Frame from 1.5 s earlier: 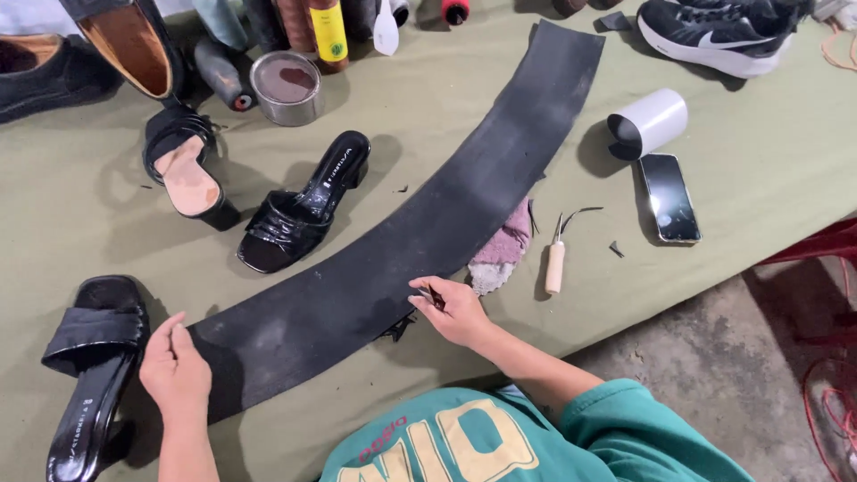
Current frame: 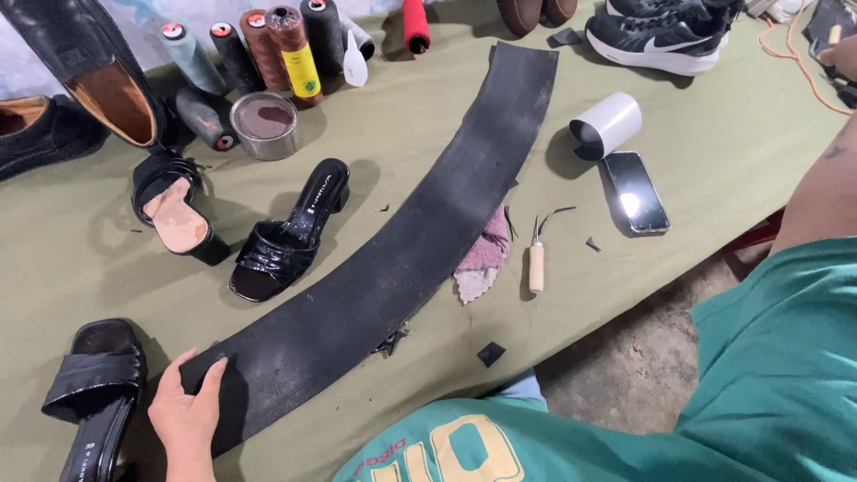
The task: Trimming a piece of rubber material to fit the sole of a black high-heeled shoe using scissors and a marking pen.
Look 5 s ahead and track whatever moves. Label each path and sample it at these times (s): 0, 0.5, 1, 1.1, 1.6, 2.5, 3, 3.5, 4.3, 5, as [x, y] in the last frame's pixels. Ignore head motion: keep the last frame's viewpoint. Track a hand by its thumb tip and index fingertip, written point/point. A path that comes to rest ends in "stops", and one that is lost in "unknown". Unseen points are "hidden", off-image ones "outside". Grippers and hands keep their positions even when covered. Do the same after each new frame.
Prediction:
left hand: [220, 363]/[195, 353] [207, 364]/[192, 353] [386, 372]/[350, 325] [382, 371]/[355, 325] [251, 348]/[201, 327] [254, 356]/[197, 344] [394, 376]/[357, 325] [207, 370]/[168, 362] [227, 354]/[177, 345] [206, 367]/[158, 356]

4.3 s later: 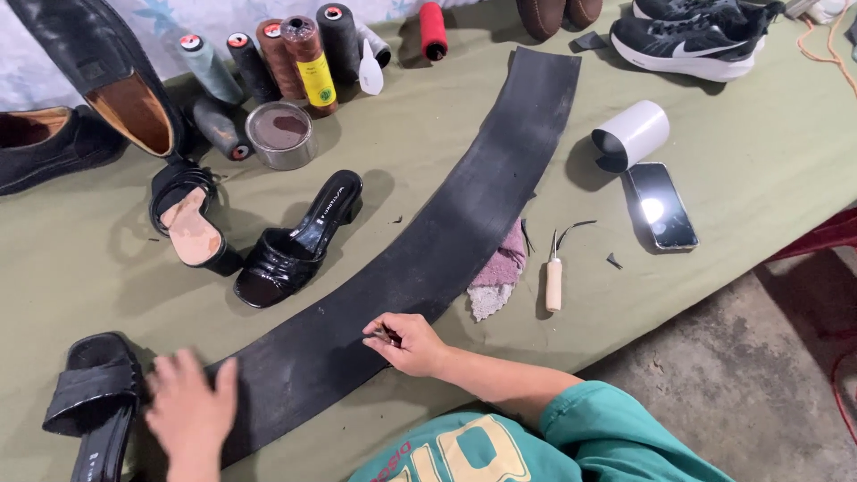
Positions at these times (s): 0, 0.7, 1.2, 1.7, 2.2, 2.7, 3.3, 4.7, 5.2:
long black rubber strip: [435, 254] [435, 254] [435, 254] [439, 250] [435, 256] [449, 242] [445, 248] stops
pink thread snips: [386, 335] [389, 332] [390, 327] [386, 325] [382, 324] [388, 316] hidden hidden [388, 330]
left hand: [236, 363]/[189, 352] [215, 376]/[170, 362] [217, 373]/[173, 361] [193, 402]/[214, 381] [203, 422]/[198, 400] [300, 402]/[301, 389] [290, 391]/[294, 387] [190, 430]/[162, 426] outside
right hand: [368, 341]/[368, 335] [373, 337]/[366, 327] [379, 331]/[367, 303] [384, 329]/[367, 314] [388, 324]/[373, 312] [390, 320]/[379, 304] [404, 304]/[388, 296] [383, 333]/[372, 325] [390, 331]/[378, 324]

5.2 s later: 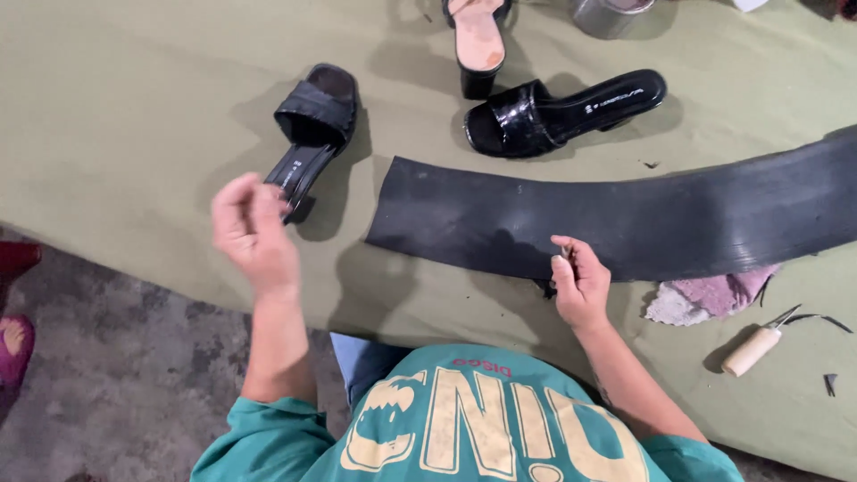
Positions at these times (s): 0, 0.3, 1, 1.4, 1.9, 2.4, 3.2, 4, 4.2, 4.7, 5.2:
pink thread snips: [564, 254] [564, 253] [589, 275] [591, 271] [591, 271] [578, 261] stops
left hand: [268, 190]/[262, 180] [436, 272]/[441, 266] [411, 260]/[442, 255] [373, 240]/[408, 250] [389, 223]/[419, 234] [440, 216]/[453, 224] [158, 184]/[104, 154] [428, 239]/[423, 205] [502, 274]/[490, 212] [446, 225]/[416, 181] [434, 247]/[402, 194]
right hand: [560, 256]/[554, 241] [561, 255]/[554, 241] [576, 278]/[597, 257] [694, 307]/[710, 293] [602, 288]/[608, 272] [545, 282]/[547, 266] [545, 276]/[546, 263] [558, 267]/[562, 257] [566, 264]/[570, 256] [565, 268]/[568, 256] [561, 270]/[566, 262]

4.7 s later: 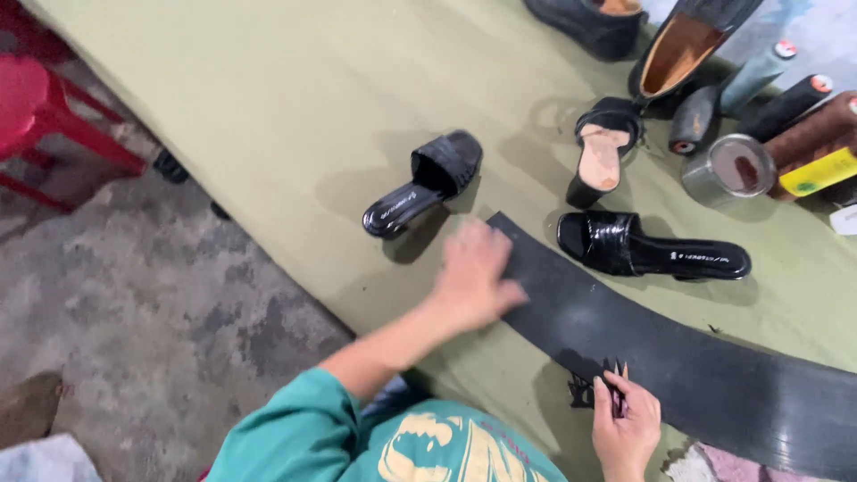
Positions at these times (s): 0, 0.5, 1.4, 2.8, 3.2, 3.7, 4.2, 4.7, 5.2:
black high-heeled sandal: [424, 185] [424, 185] [442, 189] [484, 261] [484, 258] [483, 259] [474, 267] stops
left hand: [521, 295]/[505, 249] [493, 310]/[484, 254] [433, 219]/[442, 178] [496, 323]/[501, 283] [502, 322]/[503, 281] [506, 316]/[511, 285] [482, 293]/[491, 269] [440, 237]/[441, 221] [325, 165]/[307, 151]

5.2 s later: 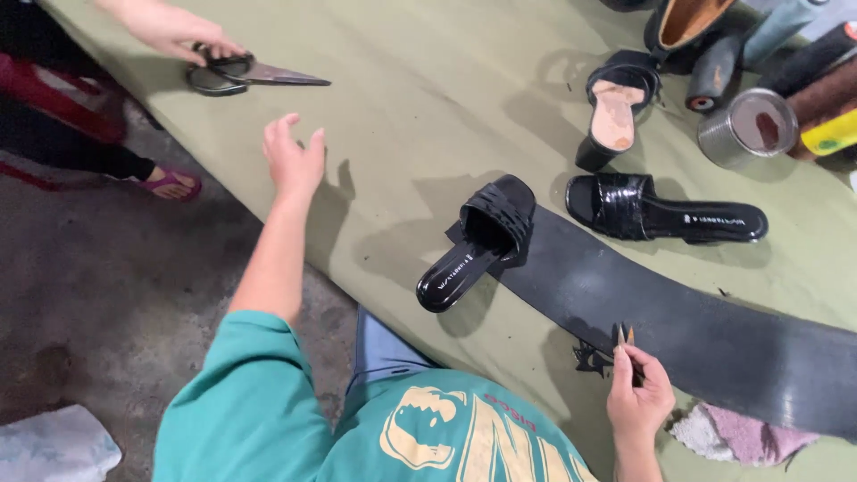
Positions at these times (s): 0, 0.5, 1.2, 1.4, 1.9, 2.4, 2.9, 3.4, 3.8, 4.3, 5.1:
pink thread snips: [628, 347] [625, 349] [626, 350] [627, 347] [623, 364] stops
large black-handled scissors: [248, 74] [251, 73] [264, 106] [299, 128] [531, 311] [604, 334] [779, 346] [739, 322] [726, 320] [716, 306] [722, 320]
left hand: [319, 133]/[299, 118] [318, 103]/[303, 82] [311, 98]/[290, 93] [323, 83]/[310, 87] [586, 196]/[577, 205] [596, 270]/[605, 248] [499, 352]/[551, 293] [517, 372]/[580, 301] [525, 335]/[574, 275] [468, 223]/[458, 191] [472, 231]/[461, 211]
right hand: [623, 352]/[624, 348] [620, 355]/[618, 352] [616, 354]/[614, 353] [616, 351]/[614, 349] [524, 359]/[532, 322] [559, 360]/[563, 347] [735, 349]/[774, 361] [717, 339]/[749, 351] [708, 328]/[754, 337] [689, 304]/[718, 297] [539, 261]/[562, 234]

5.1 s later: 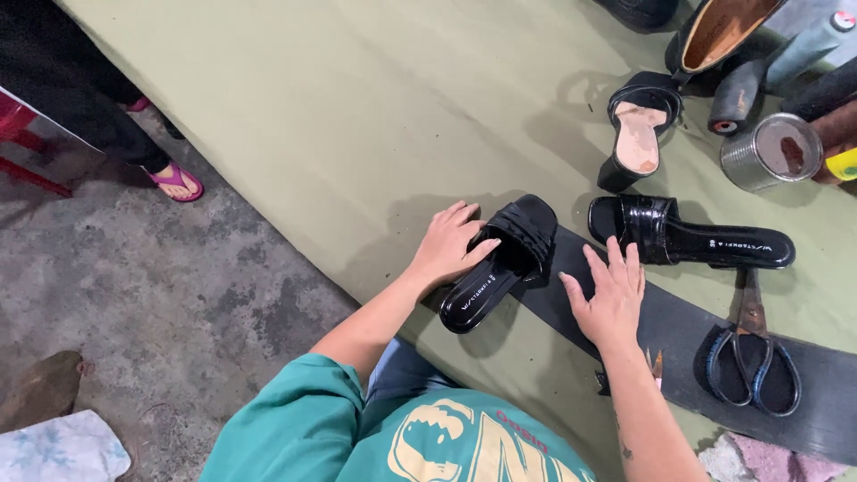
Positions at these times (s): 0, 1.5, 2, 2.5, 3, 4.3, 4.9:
long black rubber strip: [716, 364] [716, 364] [716, 364] [716, 364] [716, 364] [716, 364] [741, 371]
black high-heeled sandal: [501, 261] [503, 265] [504, 262] [433, 216] [448, 223] [598, 309] [596, 317]
left hand: [496, 246]/[484, 226] [494, 242]/[488, 235] [497, 237]/[492, 213] [434, 188]/[450, 189] [460, 197]/[485, 206] [534, 268]/[547, 225] [513, 249]/[496, 205]
right hand: [564, 277]/[587, 250] [520, 373]/[520, 338] [491, 369]/[507, 328] [510, 357]/[515, 341] [517, 355]/[521, 342] [533, 344]/[535, 340] [543, 346]/[542, 352]

